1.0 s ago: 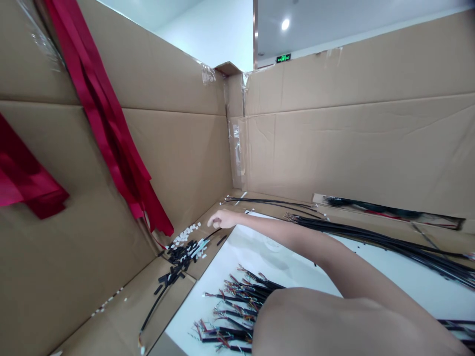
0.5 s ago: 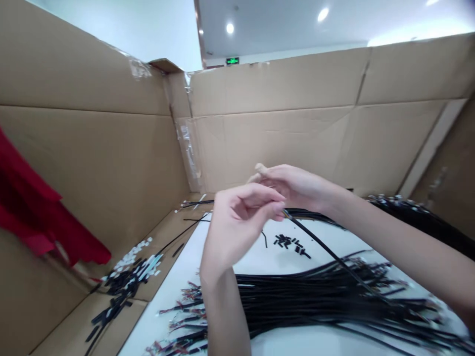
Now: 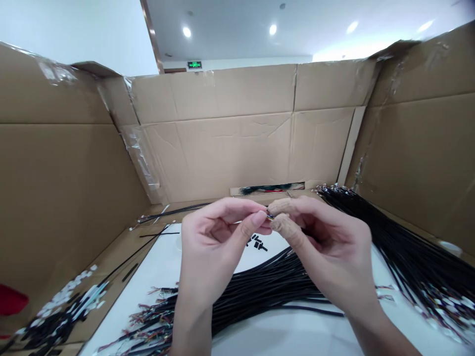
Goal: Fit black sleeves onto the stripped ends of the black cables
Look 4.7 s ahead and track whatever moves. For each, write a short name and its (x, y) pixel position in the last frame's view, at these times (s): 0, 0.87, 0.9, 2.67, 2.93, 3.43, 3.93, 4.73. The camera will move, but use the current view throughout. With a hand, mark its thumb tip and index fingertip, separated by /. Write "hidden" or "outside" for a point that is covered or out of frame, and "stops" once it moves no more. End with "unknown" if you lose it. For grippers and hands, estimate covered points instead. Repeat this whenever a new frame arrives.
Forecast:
black cable with stripped ends: (270, 216) (340, 221) (340, 221) (371, 210) (396, 213) (402, 214) (389, 210) (358, 220)
left hand: (265, 216)/(270, 215) (290, 218)/(307, 215) (290, 217)/(308, 215) (265, 235)/(262, 233) unknown
right hand: (271, 223)/(270, 218) (307, 228)/(304, 222) (308, 228)/(305, 221) (373, 205)/(409, 202) (365, 207)/(385, 214) (372, 205)/(388, 212) (353, 210)/(366, 211) (331, 216)/(331, 228)

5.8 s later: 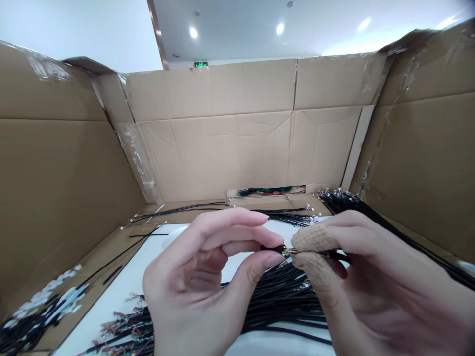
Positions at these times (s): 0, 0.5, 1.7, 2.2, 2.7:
black cable with stripped ends: (335, 256) (337, 255) (325, 272) (307, 273) (304, 263)
short black sleeve: (273, 248) (278, 259) (268, 254) (262, 254) hidden
left hand: (279, 239)/(272, 223) (284, 248)/(271, 231) (271, 252)/(258, 215) (276, 237)/(268, 197) (272, 234)/(264, 232)
right hand: (296, 248)/(300, 268) (299, 243)/(306, 267) (299, 249)/(279, 224) unknown

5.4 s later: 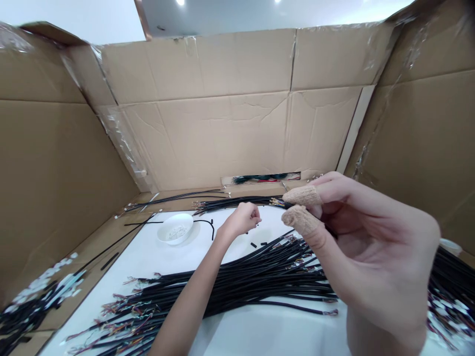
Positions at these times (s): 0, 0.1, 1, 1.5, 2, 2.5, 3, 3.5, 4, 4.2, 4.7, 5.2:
black cable with stripped ends: (327, 228) (327, 231) (323, 231) (321, 233) (321, 235) (319, 236) (282, 228) (280, 216) (274, 222) (274, 221) (276, 212) (278, 209)
short black sleeve: hidden hidden (265, 220) (260, 217) (262, 231) (262, 236) (263, 227) (261, 218) (254, 219) (256, 220) (259, 212) (261, 209)
right hand: (289, 214)/(291, 218) (287, 217)/(284, 216) (290, 219)/(290, 236) (285, 227)/(283, 235) (293, 229)/(296, 254) (286, 233)/(284, 250) (282, 220)/(285, 238) (279, 213)/(278, 225) (276, 219)/(280, 234) (274, 220)/(277, 233) (276, 211)/(277, 224) (281, 213)/(283, 227)

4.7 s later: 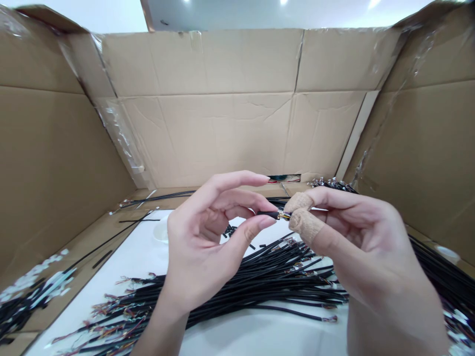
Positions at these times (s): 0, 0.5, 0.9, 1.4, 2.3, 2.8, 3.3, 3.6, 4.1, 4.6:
black cable with stripped ends: (286, 216) (288, 213) (326, 238) (323, 242) (291, 251) (282, 240) (301, 220) (262, 209) (263, 219) (274, 223)
short black sleeve: (268, 215) (271, 212) (271, 213) (269, 221) (257, 215) (231, 188) (192, 185) (184, 184) (230, 199) (212, 181)
left hand: (274, 216)/(273, 184) (282, 215)/(265, 199) (279, 214)/(257, 203) (270, 221)/(256, 201) (279, 225)/(274, 214) (256, 190)/(248, 186) (221, 186)/(211, 192) (214, 181)/(208, 192) (254, 209)/(251, 202) (241, 187)/(236, 184)
right hand: (286, 214)/(287, 229) (291, 217)/(295, 232) (297, 224)/(288, 224) (284, 237)/(279, 235) (264, 247)/(274, 181) (255, 253)/(260, 190) (285, 213)/(277, 222) (282, 213)/(272, 229) (263, 226)/(266, 244) (264, 244)/(258, 222)

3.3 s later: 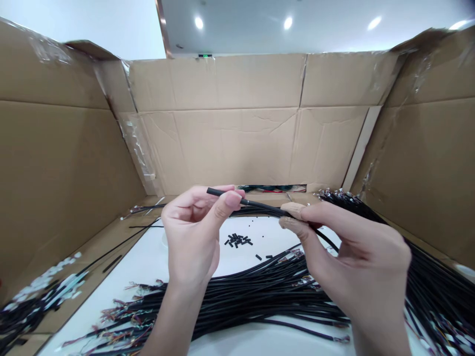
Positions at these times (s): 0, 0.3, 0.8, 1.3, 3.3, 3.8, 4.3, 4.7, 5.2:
black cable with stripped ends: (312, 226) (275, 215) (276, 224) (286, 229) hidden hidden hidden hidden hidden
short black sleeve: (216, 192) (209, 191) (249, 205) (232, 189) hidden hidden hidden hidden hidden
black cable with stripped ends: hidden hidden hidden hidden hidden (267, 197) (295, 204) (270, 229) (325, 259)
left hand: (241, 193)/(230, 199) (235, 189)/(228, 199) (270, 214)/(267, 208) (257, 195)/(252, 192) unknown
right hand: (295, 220)/(288, 228) (293, 220)/(284, 234) (275, 232)/(279, 249) (276, 249)/(270, 228) (219, 281)/(220, 273) (275, 204)/(269, 198) (313, 208)/(308, 202) (269, 241)/(266, 229) (281, 241)/(270, 234)

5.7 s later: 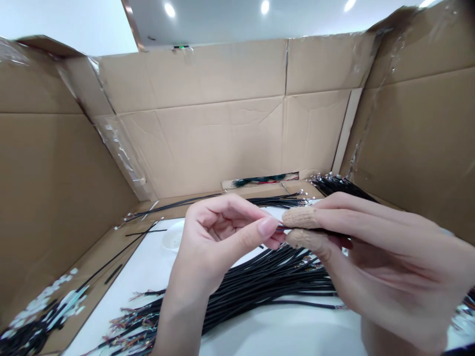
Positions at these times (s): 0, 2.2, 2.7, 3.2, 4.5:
black cable with stripped ends: (330, 233) (334, 215) (363, 222) (382, 223) (344, 234)
left hand: (280, 226)/(275, 231) (268, 197)/(265, 188) unknown
right hand: (298, 229)/(281, 232) (305, 210)/(298, 223) (317, 218)/(322, 235) (326, 218)/(341, 232) (307, 224)/(317, 233)

